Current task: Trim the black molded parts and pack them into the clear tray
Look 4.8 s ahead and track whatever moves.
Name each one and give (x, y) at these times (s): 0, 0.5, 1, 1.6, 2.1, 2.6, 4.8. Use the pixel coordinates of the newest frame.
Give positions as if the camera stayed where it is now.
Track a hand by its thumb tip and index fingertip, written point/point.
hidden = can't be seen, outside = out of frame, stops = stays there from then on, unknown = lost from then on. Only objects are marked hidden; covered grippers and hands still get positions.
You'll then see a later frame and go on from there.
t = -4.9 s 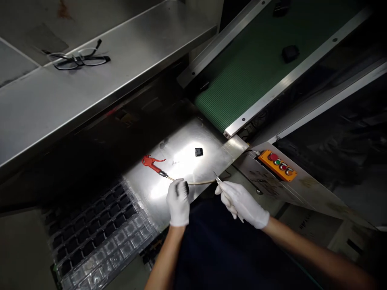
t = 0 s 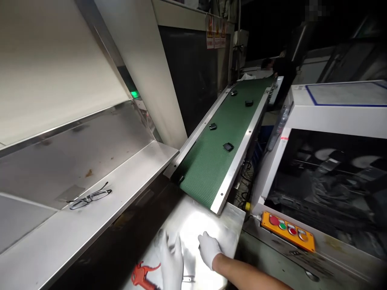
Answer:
black molded part: hidden hidden (199, 230) (134, 178) hidden hidden (146, 172)
black molded part: (181, 179) (176, 177) (162, 195) (121, 184) hidden hidden (131, 179)
left hand: (178, 223)/(168, 216) (187, 174)/(181, 174) (166, 194)/(161, 185) (127, 189)/(125, 175) unknown

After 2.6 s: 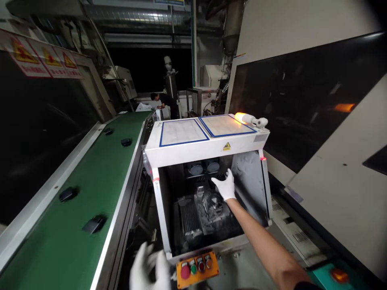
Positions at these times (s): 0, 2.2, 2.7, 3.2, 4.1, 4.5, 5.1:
black molded part: hidden hidden hidden hidden outside (197, 259) (216, 196)
black molded part: hidden hidden hidden hidden outside (162, 247) (203, 181)

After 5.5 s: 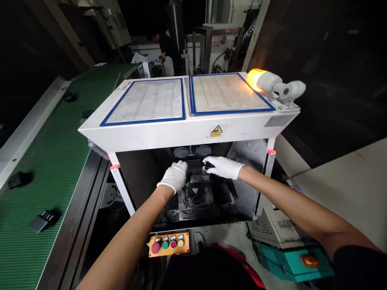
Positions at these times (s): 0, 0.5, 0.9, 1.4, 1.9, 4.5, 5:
left hand: (179, 172)/(185, 169) (180, 172)/(185, 168) (181, 172)/(186, 168) (184, 171)/(187, 167) (150, 266)/(148, 253) unknown
right hand: (209, 170)/(203, 162) (206, 173)/(201, 167) (208, 173)/(203, 166) (207, 175)/(202, 165) (175, 265)/(167, 254) unknown

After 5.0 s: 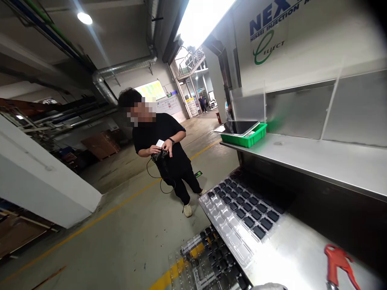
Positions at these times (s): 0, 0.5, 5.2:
black molded part: hidden (268, 252) outside

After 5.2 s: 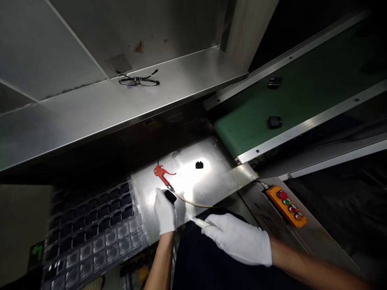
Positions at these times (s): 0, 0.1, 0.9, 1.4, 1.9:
black molded part: (170, 196) (188, 190) hidden hidden (189, 179)
white-handled trimming knife: (201, 223) (213, 211) (247, 209) (256, 207) (259, 207)
left hand: (159, 190)/(169, 197) (186, 182)/(186, 188) (229, 133)/(229, 129) (229, 128)/(226, 129) (248, 166)/(245, 164)
right hand: (205, 231)/(212, 242) (217, 215)/(226, 228) (249, 212)/(249, 223) (259, 209)/(259, 219) (263, 210)/(261, 216)

